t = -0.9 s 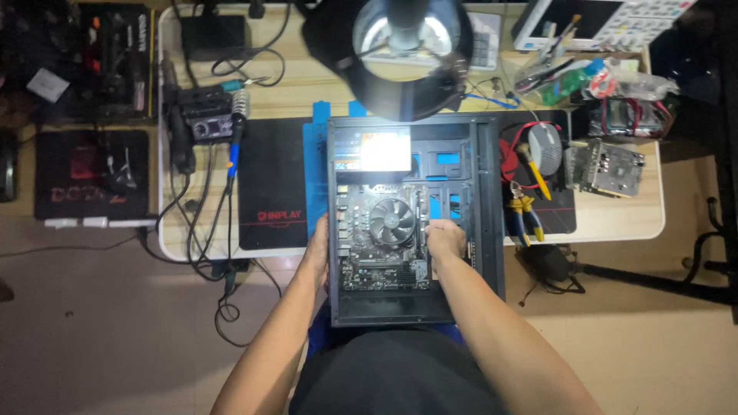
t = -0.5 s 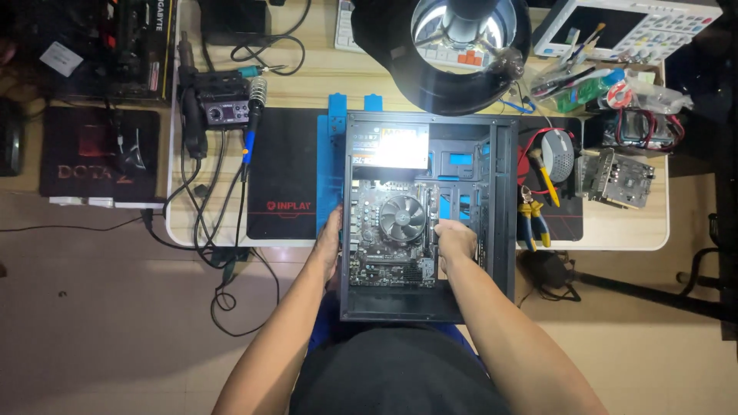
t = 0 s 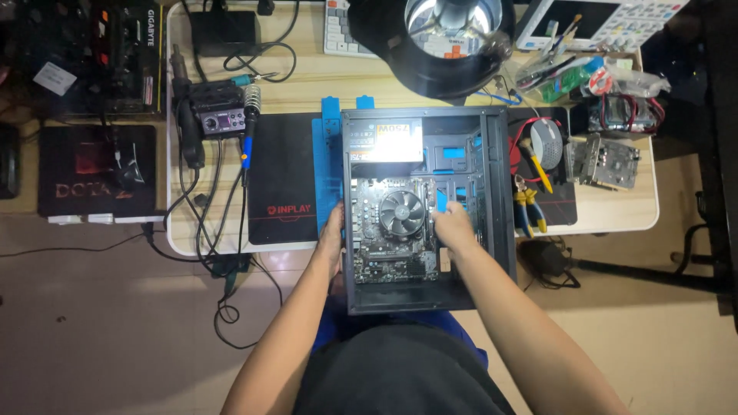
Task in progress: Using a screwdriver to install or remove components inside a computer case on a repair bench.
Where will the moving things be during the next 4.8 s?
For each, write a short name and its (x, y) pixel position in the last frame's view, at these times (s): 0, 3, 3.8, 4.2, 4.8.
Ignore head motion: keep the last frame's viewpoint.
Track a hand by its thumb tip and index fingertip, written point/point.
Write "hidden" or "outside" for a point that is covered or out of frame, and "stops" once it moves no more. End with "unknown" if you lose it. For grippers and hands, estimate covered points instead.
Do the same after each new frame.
yellow and black screwdriver: hidden hidden (504, 203) (496, 202) (496, 216)
left hand: (343, 202)/(345, 203) (316, 147)/(322, 135) (309, 137)/(312, 134) (299, 211)/(292, 208) (321, 242)/(318, 235)

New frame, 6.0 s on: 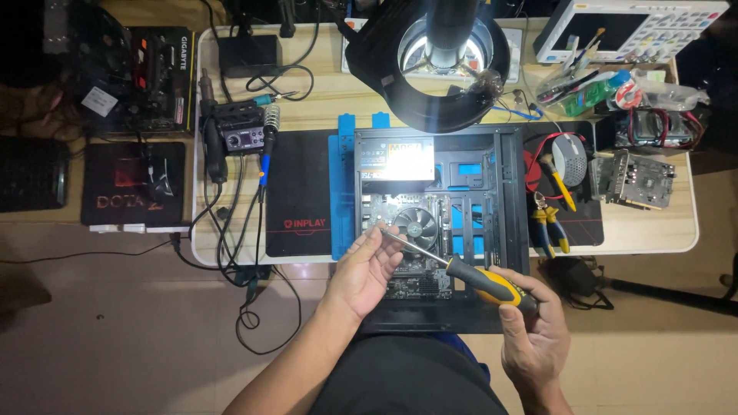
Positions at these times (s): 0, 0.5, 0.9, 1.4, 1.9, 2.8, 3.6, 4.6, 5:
yellow and black screwdriver: (475, 278) (480, 276) (489, 273) (451, 230) (394, 207) (371, 194) (364, 191) (360, 188) (358, 185)
small metal screw: (382, 228) (393, 238) (399, 243) hidden hidden hidden hidden hidden hidden
left hand: (379, 232)/(386, 223) (389, 233)/(395, 234) (396, 241)/(402, 241) (378, 277)/(368, 256) (369, 276)/(352, 250) stops
right hand: (505, 306)/(510, 275) (511, 301)/(516, 273) (522, 291)/(534, 265) (460, 242)/(476, 215) (401, 217)/(401, 193) (384, 202)/(376, 192) (372, 199)/(379, 188) (369, 202)/(375, 184) (368, 202)/(372, 184)

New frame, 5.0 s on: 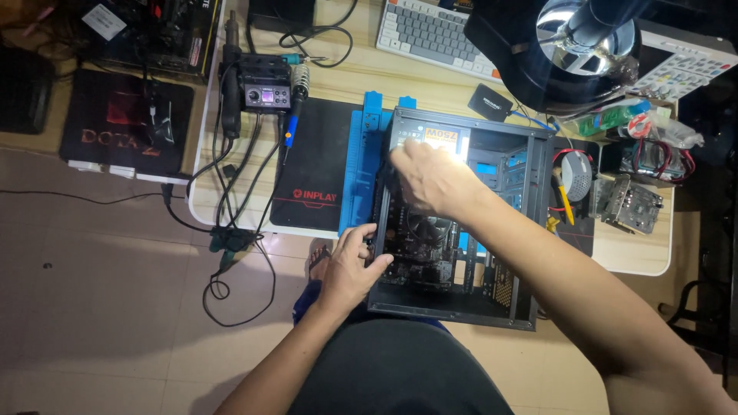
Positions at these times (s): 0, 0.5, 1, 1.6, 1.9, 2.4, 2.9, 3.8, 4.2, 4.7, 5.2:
yellow and black screwdriver: (393, 163) (393, 165) (394, 167) (393, 163) (392, 161) (391, 163) (392, 166) (533, 322) (495, 379) (497, 381) (505, 371)
left hand: (389, 258)/(374, 228) (389, 258)/(374, 228) (389, 258)/(373, 228) (390, 259)/(372, 228) (391, 259)/(374, 229) (389, 258)/(373, 229) (390, 258)/(374, 229) (357, 157)/(358, 160) (362, 136)/(362, 139) (355, 136)/(359, 136) (337, 179)/(336, 175)
right hand: (400, 182)/(405, 164) (400, 178)/(413, 167) (412, 179)/(415, 165) (401, 178)/(415, 160) (399, 177)/(415, 166) (393, 178)/(405, 162) (401, 184)/(409, 165) (570, 349)/(564, 330) (529, 406)/(523, 392) (534, 408)/(530, 398) (545, 392)/(535, 382)

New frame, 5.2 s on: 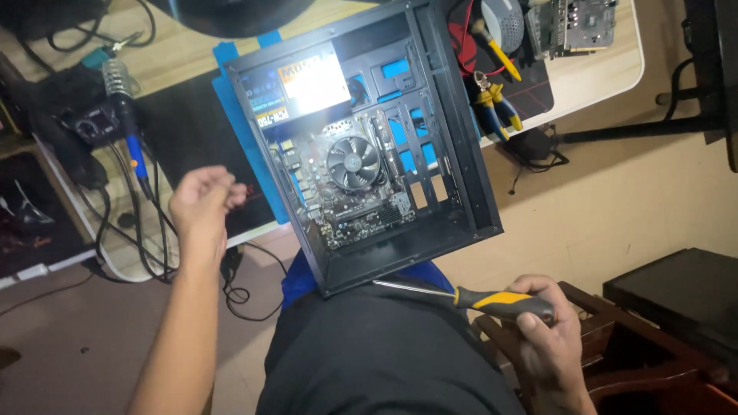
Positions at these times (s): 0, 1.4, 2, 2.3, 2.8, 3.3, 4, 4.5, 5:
yellow and black screwdriver: (479, 301) (469, 284) (462, 292) (461, 291) (462, 289) (467, 280) (435, 219) (427, 211) (427, 209)
small metal screw: hidden (363, 287) (360, 305) (357, 300) (360, 296) (362, 287) hidden hidden hidden
left hand: (229, 177)/(225, 173) (360, 293)/(355, 282) (354, 304)/(355, 299) (352, 303)/(352, 294) (357, 300)/(355, 288) (360, 293)/(357, 278) (325, 286)/(322, 268) (313, 293)/(311, 276) (312, 294)/(310, 276)
right hand: (521, 311)/(513, 294) (516, 292)/(502, 270) (507, 297)/(493, 274) (507, 298)/(493, 274) (510, 296)/(494, 272) (512, 290)/(500, 262) (445, 235)/(441, 209) (436, 226)/(434, 201) (433, 225)/(433, 198)

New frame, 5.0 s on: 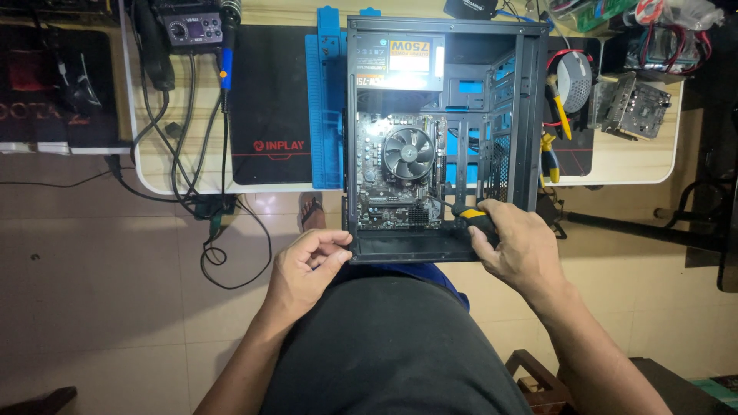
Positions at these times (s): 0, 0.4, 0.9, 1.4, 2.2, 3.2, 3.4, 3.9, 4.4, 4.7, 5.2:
yellow and black screwdriver: (470, 214) (471, 214) (469, 214) (456, 206) (448, 196) (452, 196) (447, 195) (454, 187) stops
left hand: (346, 252)/(348, 236) (345, 252)/(347, 235) (346, 252)/(348, 235) (356, 256)/(340, 218) (333, 172)/(337, 167) (318, 60)/(325, 65) (318, 58)/(327, 68) (314, 58)/(324, 69) (306, 102)/(311, 114) (320, 188)/(323, 209) (375, 217)/(377, 217)
right hand: (472, 230)/(478, 206) (472, 230)/(479, 206) (473, 230)/(476, 207) (457, 219)/(465, 198) (450, 218)/(454, 198) (445, 213)/(455, 196) (442, 206)/(454, 205) (450, 216)/(453, 201) (452, 203)/(457, 190) (453, 203)/(464, 206) (459, 210)/(463, 206)

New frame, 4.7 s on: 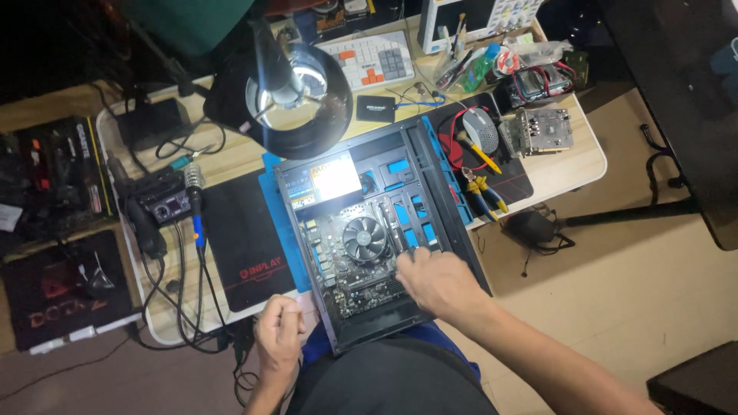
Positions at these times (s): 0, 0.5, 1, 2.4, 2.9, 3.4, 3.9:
yellow and black screwdriver: (409, 255) (407, 259) (405, 260) (406, 261) (405, 274) (407, 262) (404, 262)
left hand: (290, 305)/(298, 321) (337, 316)/(339, 315) (347, 327)/(348, 323) (332, 314)/(333, 312) (333, 313)/(332, 306) stops

